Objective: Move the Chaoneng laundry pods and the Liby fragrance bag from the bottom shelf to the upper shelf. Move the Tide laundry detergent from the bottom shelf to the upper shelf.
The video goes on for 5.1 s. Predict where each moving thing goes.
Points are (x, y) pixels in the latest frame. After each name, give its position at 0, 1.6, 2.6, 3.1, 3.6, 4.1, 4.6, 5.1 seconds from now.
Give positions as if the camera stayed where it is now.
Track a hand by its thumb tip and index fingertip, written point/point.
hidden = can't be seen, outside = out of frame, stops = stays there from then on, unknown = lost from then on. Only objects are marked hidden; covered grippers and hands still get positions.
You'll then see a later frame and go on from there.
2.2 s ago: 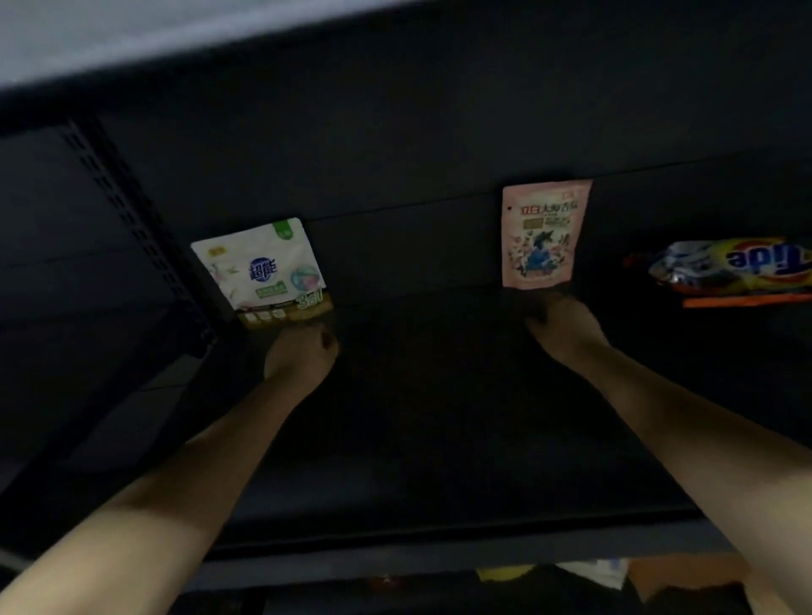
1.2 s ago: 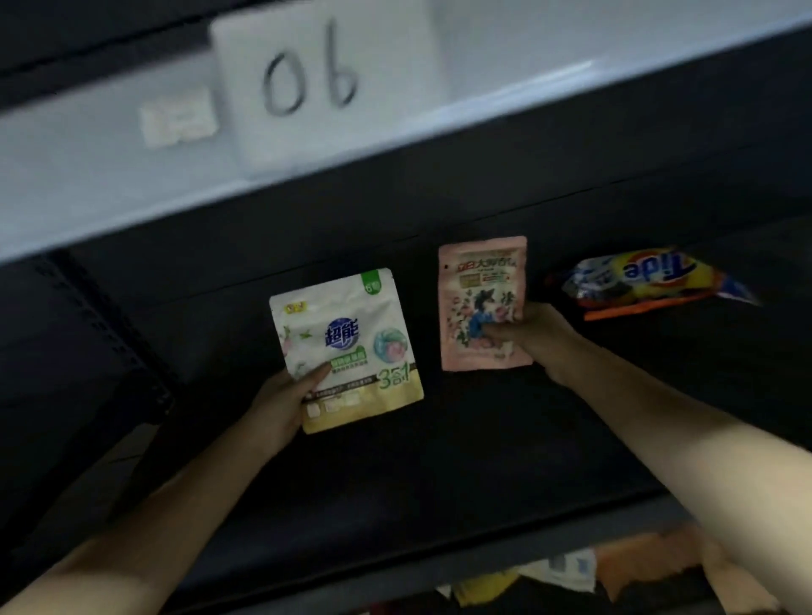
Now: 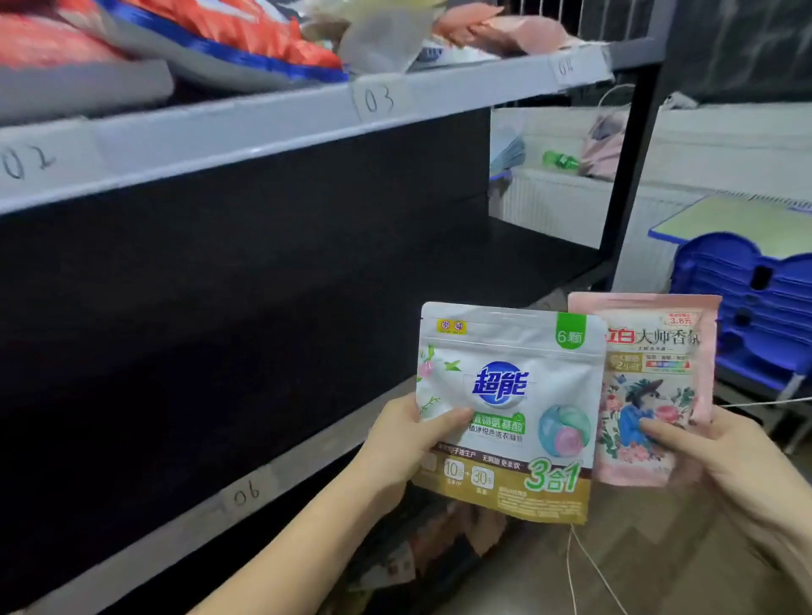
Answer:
white Chaoneng laundry pods pouch: (507, 408) outside stops
pink Liby fragrance pouch: (644, 387) (451, 20) (451, 20) hidden hidden hidden hidden hidden
orange Tide detergent bag: (404, 391) (404, 391) (404, 391) (404, 391) (404, 391) (398, 396) (462, 467) (514, 429)
left hand: (469, 409)/(471, 402) outside (462, 220)/(453, 215) (450, 466)/(450, 464) (415, 446)/(412, 447) (405, 413)/(397, 407) (453, 440)/(451, 434) (493, 384)/(493, 369)
right hand: (633, 433)/(627, 406) outside (530, 208)/(498, 188) (517, 449)/(502, 441) (481, 427)/(471, 426) (462, 425)/(451, 424) (500, 465)/(481, 430) (562, 465)/(535, 426)

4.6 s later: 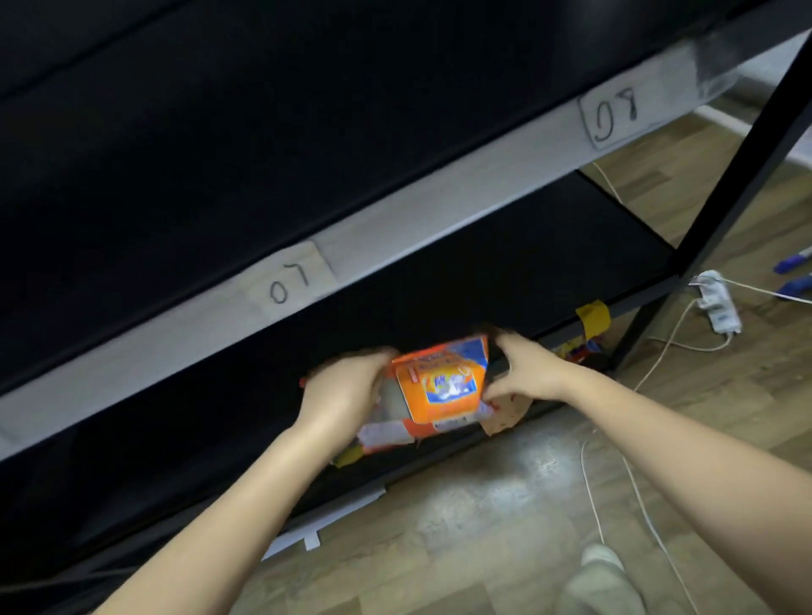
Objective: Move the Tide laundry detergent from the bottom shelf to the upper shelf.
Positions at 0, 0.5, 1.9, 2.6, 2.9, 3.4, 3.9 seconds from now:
right hand: (480, 400)/(473, 339) outside/(362, 525) unknown

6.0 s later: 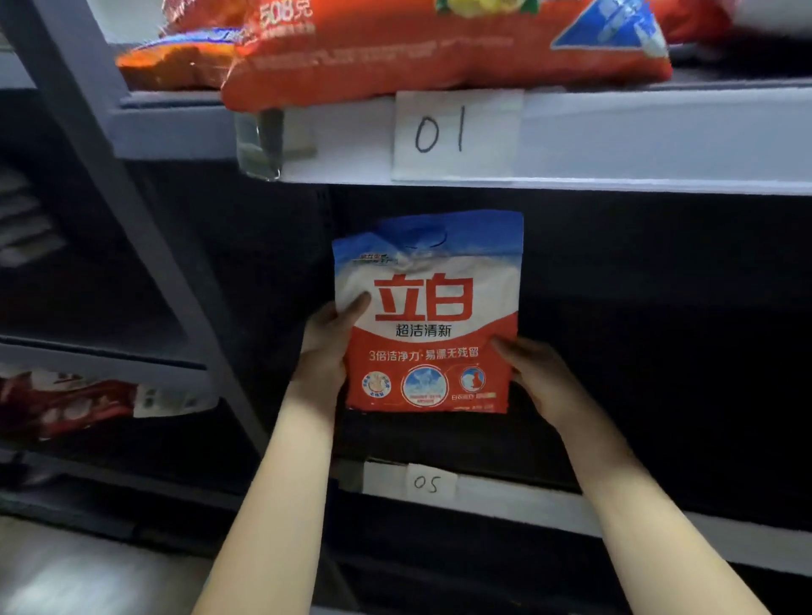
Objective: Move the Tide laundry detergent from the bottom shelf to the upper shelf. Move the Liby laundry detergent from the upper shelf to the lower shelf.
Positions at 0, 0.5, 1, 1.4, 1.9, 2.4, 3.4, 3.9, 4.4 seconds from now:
red, white and blue Liby detergent bag: (428, 314) (388, 256) (393, 253) (404, 253) stops
right hand: (486, 339)/(480, 337) (439, 273)/(439, 278) (449, 277)/(455, 287) (472, 332)/(473, 324) (596, 403)/(586, 384) outside outside outside outside

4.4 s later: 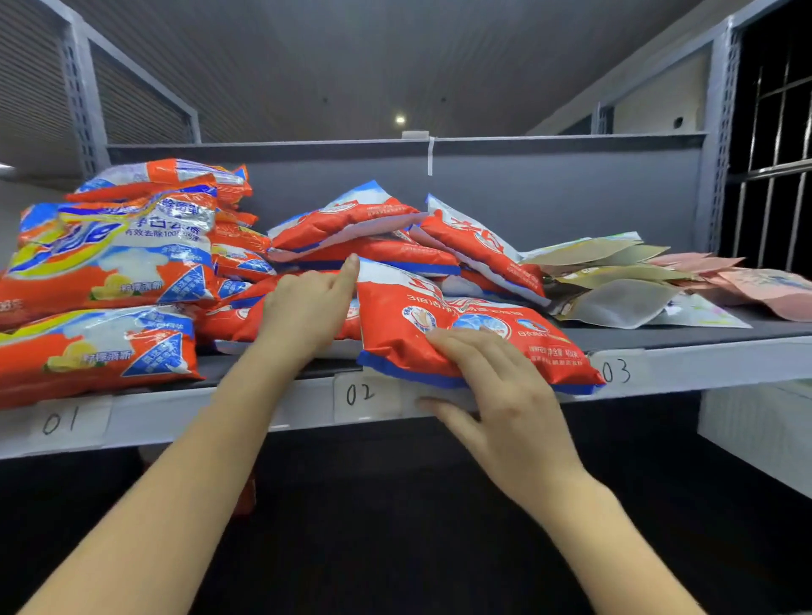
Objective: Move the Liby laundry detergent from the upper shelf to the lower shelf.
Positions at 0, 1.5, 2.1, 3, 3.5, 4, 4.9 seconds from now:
red, white and blue Liby detergent bag: (463, 330) outside (199, 546) (175, 477) stops
left hand: (352, 252)/(346, 285) outside/(224, 593) (127, 495)/(137, 496) (137, 458)/(136, 459) (148, 513)/(137, 502) (173, 564)/(165, 549) (349, 554)/(362, 542)
right hand: (419, 389)/(429, 336) outside (258, 586)/(264, 553) (201, 517)/(229, 498) (218, 509)/(241, 491) (247, 557)/(254, 536) (419, 563)/(410, 527)

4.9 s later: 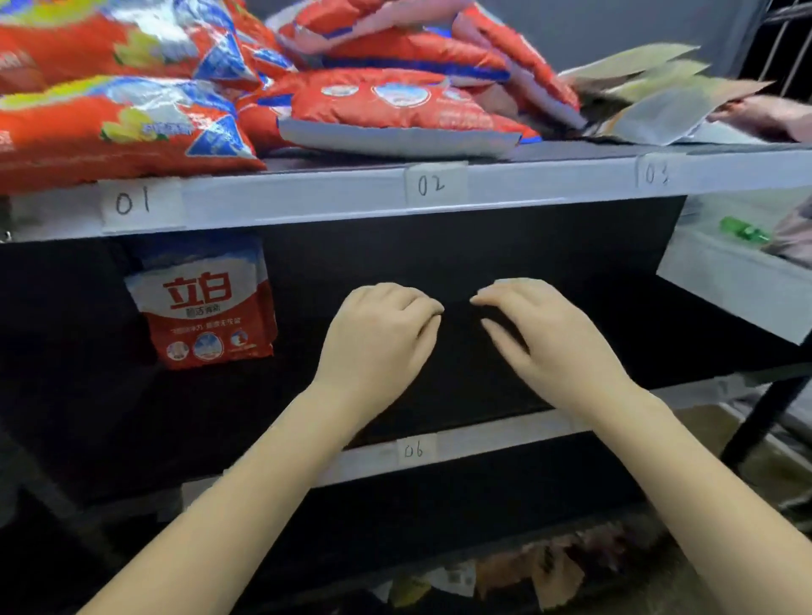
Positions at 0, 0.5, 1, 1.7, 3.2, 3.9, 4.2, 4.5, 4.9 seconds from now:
red, white and blue Liby detergent bag: (393, 112) (393, 112) (397, 121) (418, 118) (214, 356) (124, 294) (120, 297) (123, 296) (280, 293)
left hand: (431, 316)/(433, 315) (367, 50)/(343, 65) (340, 78)/(327, 90) (326, 92)/(344, 101) (208, 377)/(205, 380) (130, 295)/(136, 294) (150, 337)/(136, 340) (161, 355)/(149, 353) (179, 392)/(175, 380)
right hand: (488, 321)/(477, 299) (495, 96)/(500, 118) (436, 80)/(455, 101) (501, 67)/(499, 80) (301, 419)/(310, 394) (226, 346)/(237, 332) (236, 363)/(246, 356) (252, 363)/(259, 358) (270, 377)/(272, 368)

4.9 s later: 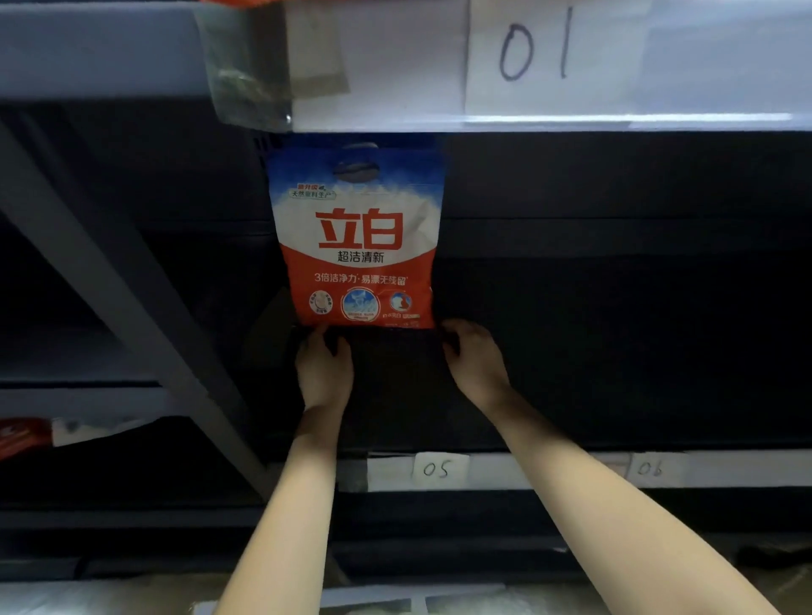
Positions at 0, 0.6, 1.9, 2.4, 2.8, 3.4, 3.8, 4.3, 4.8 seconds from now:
red, white and blue Liby detergent bag: hidden hidden outside outside outside outside outside outside (623, 431)
left hand: (338, 338)/(329, 321) (667, 447)/(647, 426) outside outside outside outside unknown
right hand: (443, 336)/(440, 322) (712, 458)/(684, 424) outside outside outside outside outside outside (715, 526)/(681, 470)

